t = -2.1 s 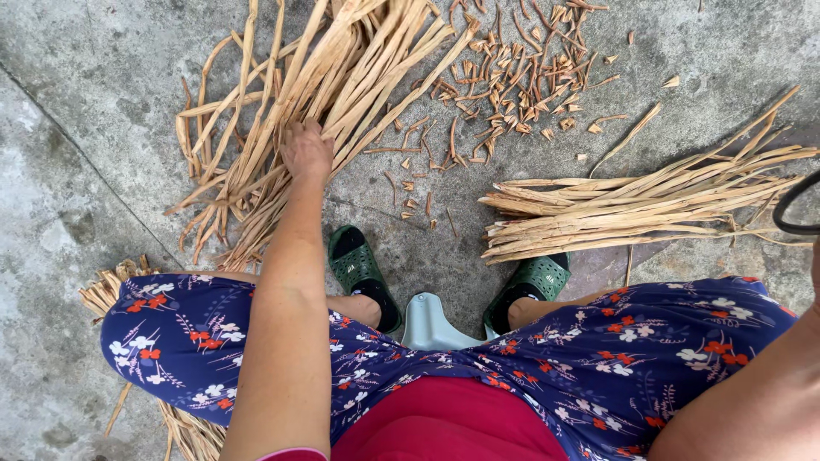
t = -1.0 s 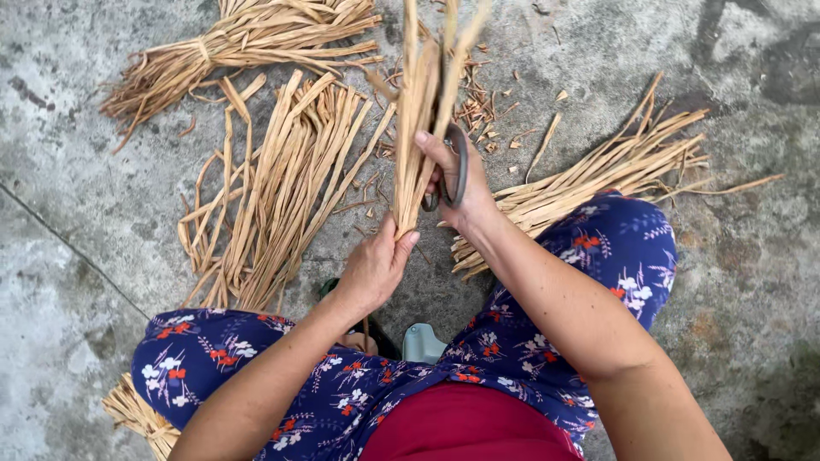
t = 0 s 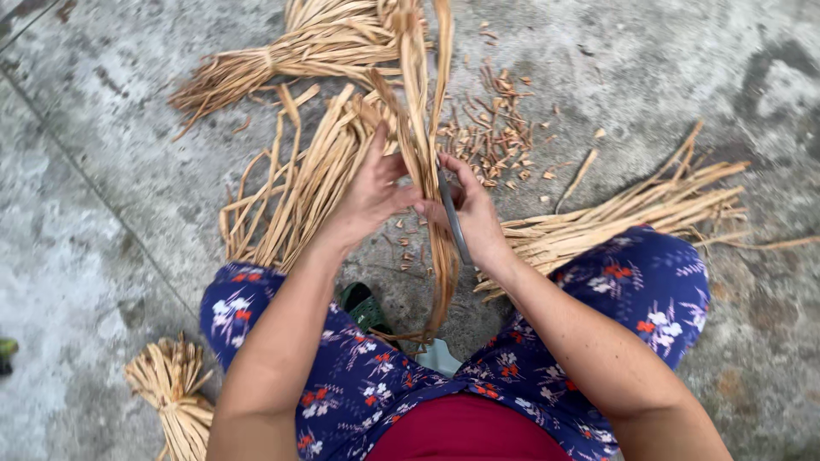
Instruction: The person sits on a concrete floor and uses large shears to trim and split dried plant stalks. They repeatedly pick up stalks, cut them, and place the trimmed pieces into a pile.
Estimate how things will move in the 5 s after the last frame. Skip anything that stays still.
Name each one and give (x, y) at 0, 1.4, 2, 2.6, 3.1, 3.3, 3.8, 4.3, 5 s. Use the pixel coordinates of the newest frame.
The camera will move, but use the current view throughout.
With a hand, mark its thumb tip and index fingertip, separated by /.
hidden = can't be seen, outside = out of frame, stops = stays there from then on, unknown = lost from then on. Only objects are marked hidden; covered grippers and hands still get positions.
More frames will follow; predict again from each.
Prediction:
large dark metal shears: (443, 186) (487, 130) (528, 119) (492, 125) (480, 144) (490, 137) (435, 199) (436, 201) (494, 157)
handful of dried plant stalks: (427, 166) (405, 233) (367, 216) (406, 235) (417, 237) (410, 230) (398, 229) (402, 231) (435, 244)
left hand: (419, 192)/(384, 125) (430, 202)/(426, 185) (364, 166)/(366, 164) (421, 194)/(436, 190) (438, 207)/(439, 208) (428, 196)/(429, 198) (407, 180)/(405, 174) (408, 183)/(409, 179) (451, 207)/(443, 191)
right hand: (418, 206)/(437, 159) (451, 181)/(473, 133) (489, 159)/(506, 116) (460, 168)/(467, 126) (446, 178)/(464, 145) (455, 167)/(469, 138) (411, 228)/(430, 186) (417, 223)/(425, 217) (447, 189)/(472, 156)

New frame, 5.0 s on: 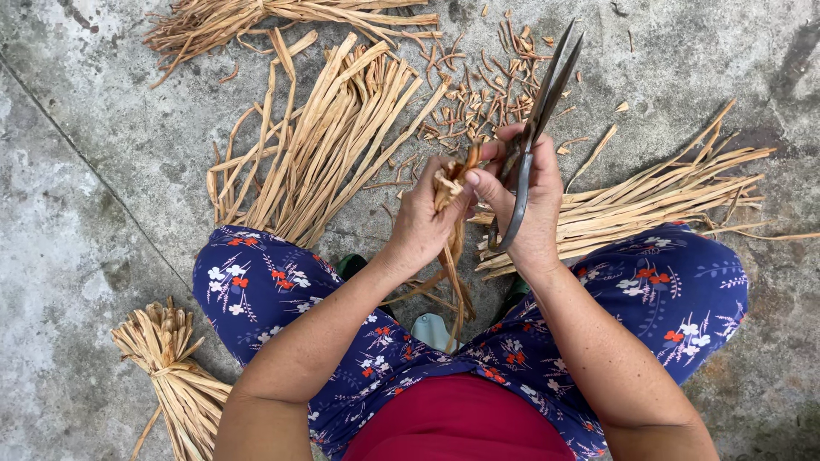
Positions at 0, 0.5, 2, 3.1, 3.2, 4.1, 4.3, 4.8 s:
large dark metal shears: (529, 138) (579, 118) (462, 177) (484, 168) (504, 155) (511, 156) (530, 141) (552, 129)
handful of dried plant stalks: (451, 230) (442, 231) (426, 221) (430, 225) (433, 224) (462, 235) (467, 232) (465, 223)
left hand: (470, 189)/(461, 170) (451, 180)/(458, 177) (433, 162)/(434, 156) (444, 169)/(453, 169) (447, 171)/(455, 171) (476, 192)/(474, 142) (480, 184)/(476, 135) (443, 156)/(458, 154)
right hand: (471, 172)/(502, 135) (510, 159)/(534, 119) (437, 216)/(453, 165) (458, 191)/(467, 173) (465, 183)/(481, 156) (465, 183)/(499, 140) (485, 167)/(504, 137) (505, 165)/(518, 127)

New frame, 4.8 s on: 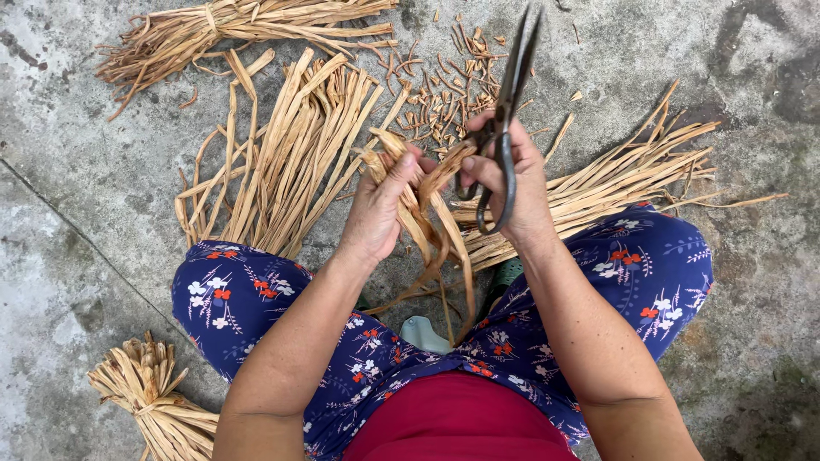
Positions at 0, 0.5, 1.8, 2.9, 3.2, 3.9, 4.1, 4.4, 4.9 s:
large dark metal shears: (504, 122) (593, 112) (497, 193) (534, 172) (566, 144) (572, 144) (577, 156) (553, 159) (500, 184)
handful of dried plant stalks: (433, 220) (391, 206) (454, 207) (480, 205) (490, 203) (477, 210) (481, 212) (468, 209) (455, 202)
left hand: (405, 158)/(420, 155) (381, 145)/(374, 142) (474, 163)/(467, 156) (492, 179)/(487, 158) (504, 195)/(505, 159) (504, 191)/(496, 166) (508, 196)/(506, 183) (492, 169)/(493, 163) (473, 153)/(475, 155)
right hand: (464, 160)/(472, 122) (531, 143)/(556, 104) (464, 214)/(489, 183) (490, 192)/(516, 161) (515, 175)/(534, 147) (515, 180)/(543, 143) (515, 177)/(548, 148) (506, 191)/(536, 143) (462, 214)/(499, 161)

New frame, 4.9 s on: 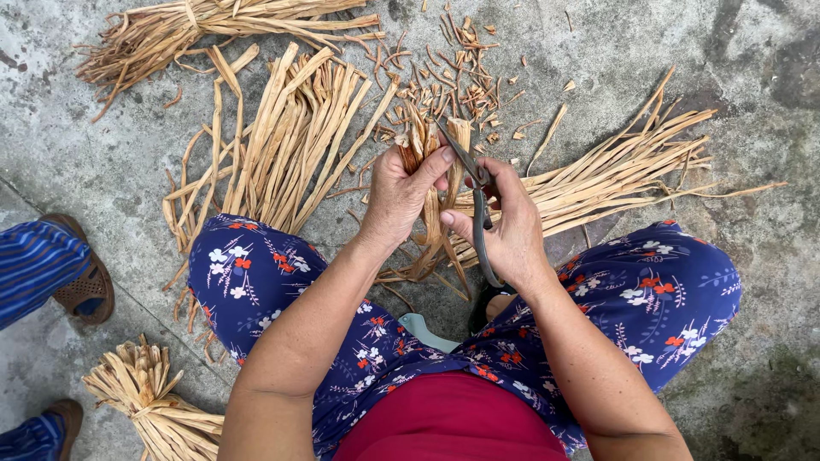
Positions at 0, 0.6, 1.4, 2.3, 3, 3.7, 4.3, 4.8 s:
large dark metal shears: (478, 186) (480, 178) (487, 165) (528, 152) (491, 169) (488, 172) (456, 192) (478, 159)
handful of dried plant stalks: (433, 205) (437, 206) (448, 205) (429, 211) (433, 210) (425, 207) (416, 205) (418, 204)
left hand: (449, 155)/(452, 156) (457, 162)/(459, 163) (453, 156)/(464, 125) (434, 148)/(440, 144) (451, 176)/(448, 170) (437, 172)/(435, 160) (426, 161)/(424, 157) (429, 160)/(429, 155)
right hand: (440, 218)/(477, 162) (454, 201)/(469, 175) (446, 195)/(469, 160) (471, 185)/(496, 148) (449, 201)/(476, 161) (446, 203)/(475, 150) (419, 222)/(451, 176) (437, 196)/(457, 165)

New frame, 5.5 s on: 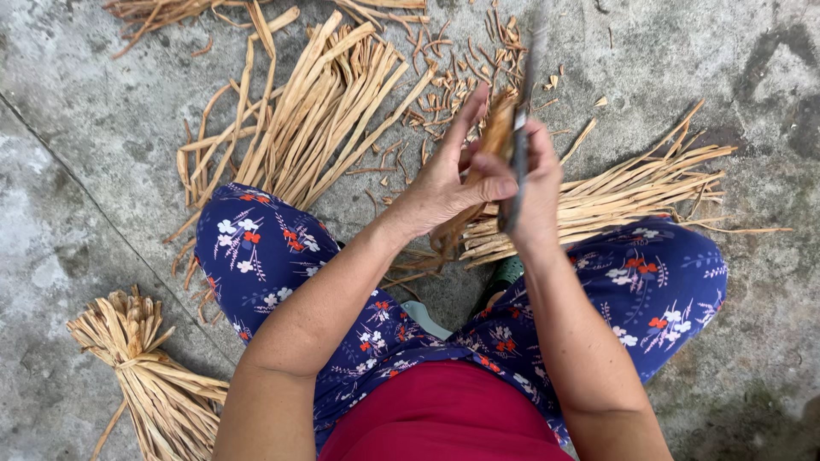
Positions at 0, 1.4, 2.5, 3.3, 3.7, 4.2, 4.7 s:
large dark metal shears: (523, 122) (601, 152) (477, 92) (483, 100) (520, 103) (512, 94) (500, 107)
handful of dried plant stalks: (477, 179) (365, 117) (348, 73) (363, 84) (339, 86) (347, 100) (368, 148)
left hand: (501, 189)/(476, 90) (129, 3)/outside (353, 77)/(381, 75) (367, 100)/(375, 89) (344, 91)/(369, 80) (356, 102)/(360, 134) (374, 157)/(375, 172)
right hand: (478, 155)/(500, 124) (545, 167)/(564, 137) (445, 135)/(475, 72) (452, 131)/(468, 89) (480, 119)/(499, 78) (482, 122)/(491, 102) (473, 145)/(476, 103)

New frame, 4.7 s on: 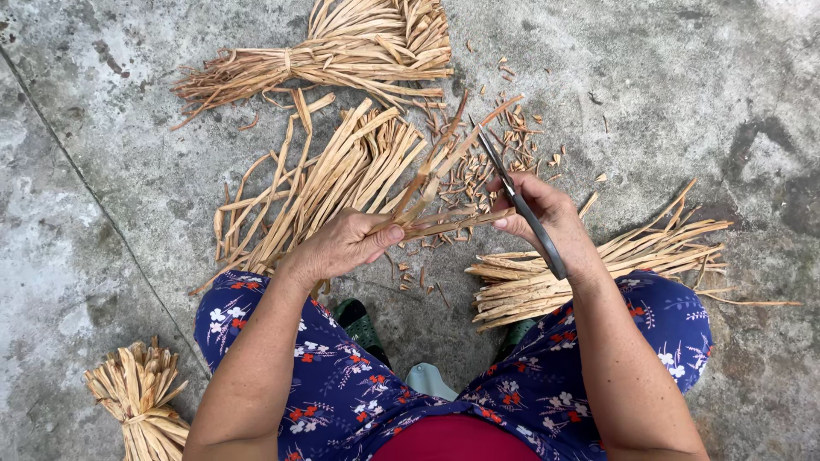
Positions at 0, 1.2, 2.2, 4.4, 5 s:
large dark metal shears: (514, 195) (515, 228) (543, 186) hidden hidden
handful of dried plant stalks: (397, 224) (373, 235) (367, 205) (606, 264) (606, 264)
left hand: (403, 233)/(401, 245) (398, 248)/(397, 231) (390, 217)/(381, 197) (489, 255)/(474, 229) (351, 218)/(343, 207)
right hand: (491, 226)/(493, 190) (503, 259)/(491, 234) (508, 216)/(516, 190) unknown

